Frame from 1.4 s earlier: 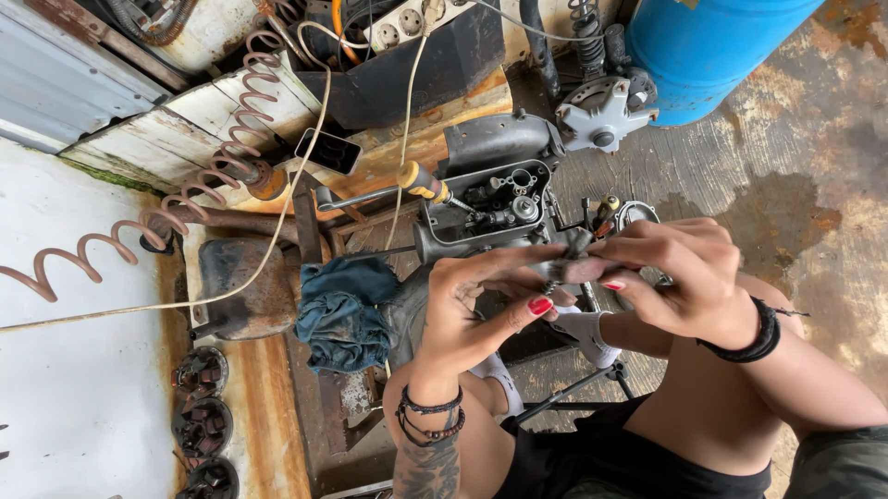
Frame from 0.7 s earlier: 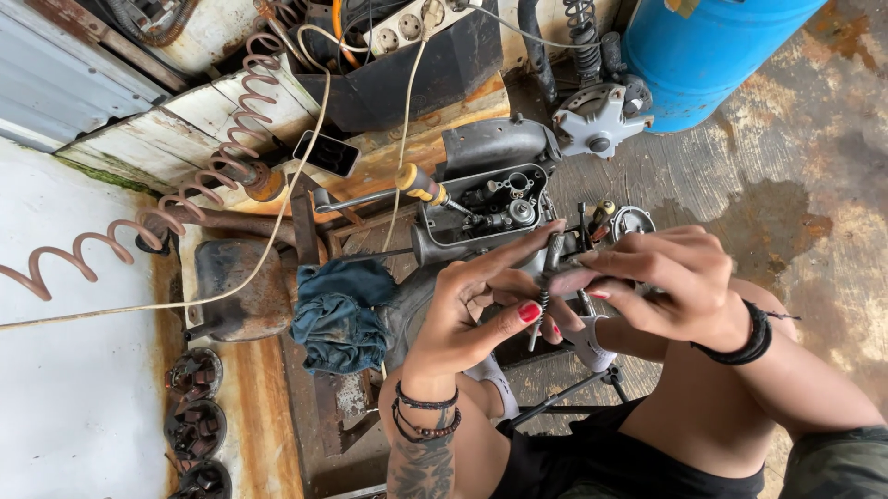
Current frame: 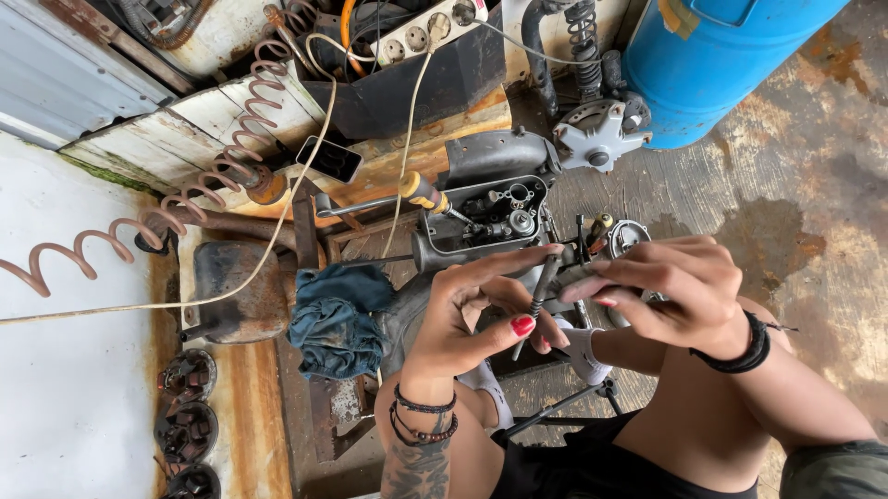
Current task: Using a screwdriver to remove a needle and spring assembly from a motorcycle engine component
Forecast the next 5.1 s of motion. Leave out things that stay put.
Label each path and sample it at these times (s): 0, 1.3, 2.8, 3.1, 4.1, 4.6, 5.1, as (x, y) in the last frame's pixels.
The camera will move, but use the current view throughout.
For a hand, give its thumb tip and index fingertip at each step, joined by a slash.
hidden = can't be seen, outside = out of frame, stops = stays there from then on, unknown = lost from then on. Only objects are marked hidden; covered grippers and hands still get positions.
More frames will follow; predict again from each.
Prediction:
metal needle with spring: (537, 302) (527, 235) (497, 245) (495, 245) (493, 234) (537, 247) (562, 230)
dark brush with reddish handle: (586, 286) (609, 220) (582, 240) (578, 242) (619, 208) (647, 204) (703, 191)
left hand: (539, 323)/(555, 250) (521, 244)/(552, 203) (528, 234)/(523, 232) (524, 236)/(519, 235) (511, 222)/(520, 214) (546, 238)/(539, 221) (529, 236)/(528, 220)
right hand: (608, 291)/(608, 274) (617, 231)/(623, 220) (586, 246)/(589, 228) (583, 250)/(585, 230) (625, 219)/(628, 209) (586, 231)/(594, 224) (634, 214)/(648, 210)

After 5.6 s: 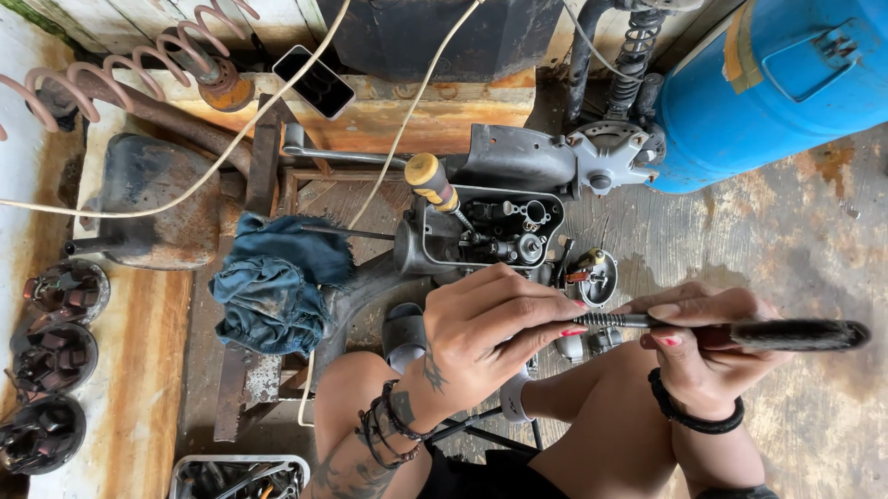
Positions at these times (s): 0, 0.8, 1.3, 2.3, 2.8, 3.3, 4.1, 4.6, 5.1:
metal needle with spring: (599, 320) (593, 312) (598, 307) (589, 326) (586, 314) (586, 307) hidden hidden hidden
dark brush with reddish handle: (774, 335) (738, 345) (790, 350) (754, 326) (749, 315) (806, 325) (741, 257) (629, 283) (624, 288)
left hand: (575, 321)/(580, 306) (576, 317)/(577, 297) (584, 313)/(582, 289) (577, 328)/(580, 310) (587, 323)/(580, 302) (602, 330)/(594, 273) (588, 320)/(601, 315) (568, 313)/(570, 305) (510, 213)/(501, 209)
right hand: (665, 330)/(677, 319) (652, 324)/(667, 318) (675, 316)/(681, 303) (641, 329)/(646, 319) (636, 319)/(652, 312) (656, 311)/(665, 300) (663, 278)/(663, 281) (584, 305)/(586, 301) (585, 303)/(587, 307)

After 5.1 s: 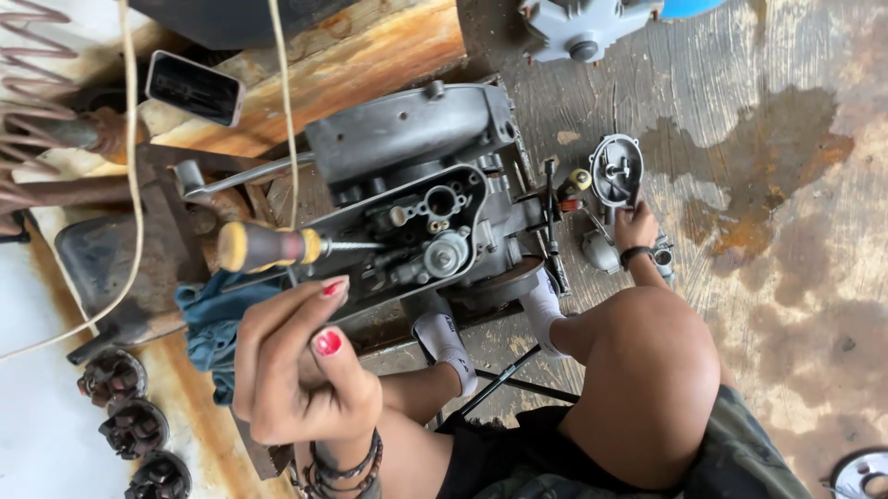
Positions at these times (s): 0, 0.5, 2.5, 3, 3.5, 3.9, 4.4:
yellow and black screwdriver: (289, 247) (289, 247) (291, 251) (194, 307) (316, 224) (442, 163) (498, 135)
dark brush with reddish handle: (637, 198) (599, 249) (716, 331) hidden hidden hidden hidden
left hand: (316, 328)/(332, 293) (188, 333)/(142, 282) (272, 260)/(198, 221) (170, 335)/outside (325, 310)/(171, 243) (399, 255)/(362, 214) (450, 227)/(448, 204)
right hand: (612, 203)/(616, 206) (594, 224)/(604, 213) unknown

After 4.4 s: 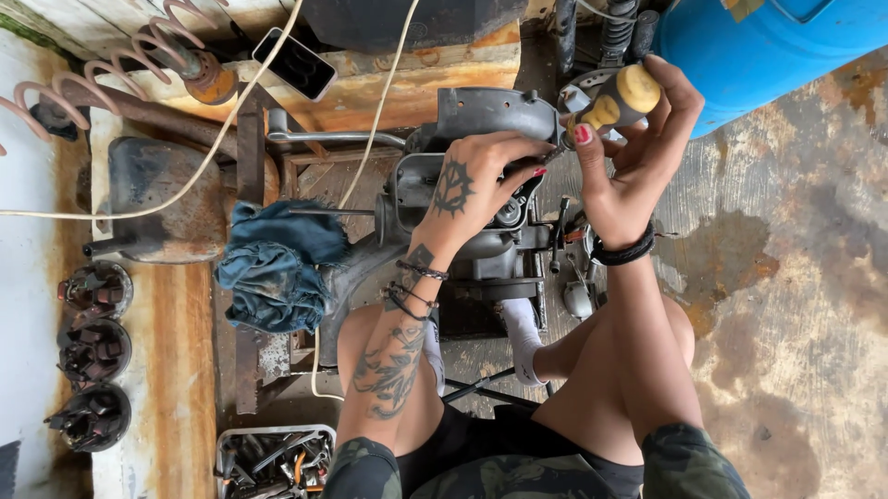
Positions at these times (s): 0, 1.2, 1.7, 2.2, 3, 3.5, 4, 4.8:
yellow and black screwdriver: (605, 108) (586, 130) (589, 134) (591, 132) (598, 137) (588, 133) stops
left hand: (548, 167)/(551, 151) (541, 175)/(541, 158) (542, 175)/(541, 162) (544, 176)/(540, 164) (535, 173)/(539, 169) (534, 170)/(542, 166) (536, 168)/(542, 165) (537, 172)/(532, 164)
right hand: (581, 123)/(649, 69) (573, 128)/(612, 98) (615, 133)/(616, 92) (625, 126)/(608, 82) (632, 110)/(624, 97) (641, 113)/(617, 92) (629, 117)/(616, 93) (632, 113)/(621, 95)

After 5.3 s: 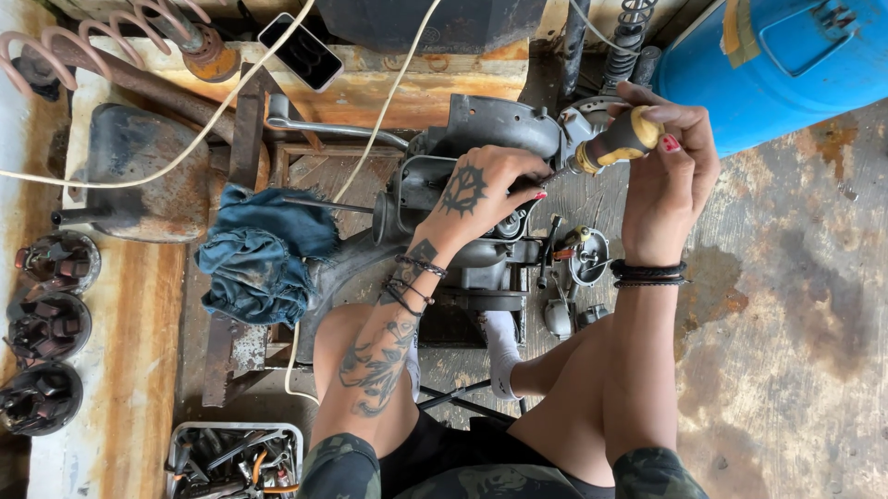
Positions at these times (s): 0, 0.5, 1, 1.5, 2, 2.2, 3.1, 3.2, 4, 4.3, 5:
left hand: (543, 193)/(547, 175) (548, 197)/(539, 184) (550, 201)/(537, 187) (551, 193)/(557, 177) (550, 190)/(542, 179) (552, 195)/(537, 181) (559, 196)/(547, 178) (561, 195)/(543, 178) (557, 183)/(543, 167) (558, 192)/(556, 174) (559, 192)/(543, 182)
right hand: (662, 138)/(644, 123) (643, 142)/(653, 123) (641, 145)/(640, 140) (654, 144)/(633, 123) (637, 149)/(632, 134) (635, 141)/(637, 108) (627, 145)/(628, 101) (623, 146)/(625, 103) (606, 142)/(619, 104) (650, 137)/(639, 139) (653, 144)/(642, 107)

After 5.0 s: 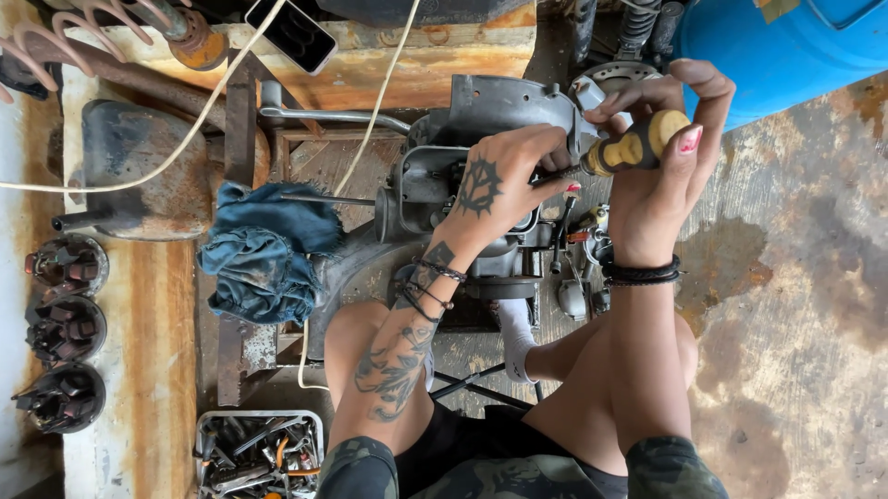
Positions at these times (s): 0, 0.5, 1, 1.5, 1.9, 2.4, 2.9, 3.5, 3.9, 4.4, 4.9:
yellow and black screwdriver: (622, 151) (616, 132) (625, 137) (622, 144) (620, 145) (620, 143) (617, 137) (616, 138) (620, 140) (620, 130) (631, 156)
right hand: (687, 135)/(672, 87) (684, 128)/(662, 73) (645, 121)/(661, 90) (628, 131)/(659, 107) (625, 132)/(653, 109) (654, 132)/(657, 86) (656, 142)/(642, 105) (655, 144)/(635, 101) (674, 135)/(648, 107) (676, 131)/(645, 96) (688, 149)/(675, 133)

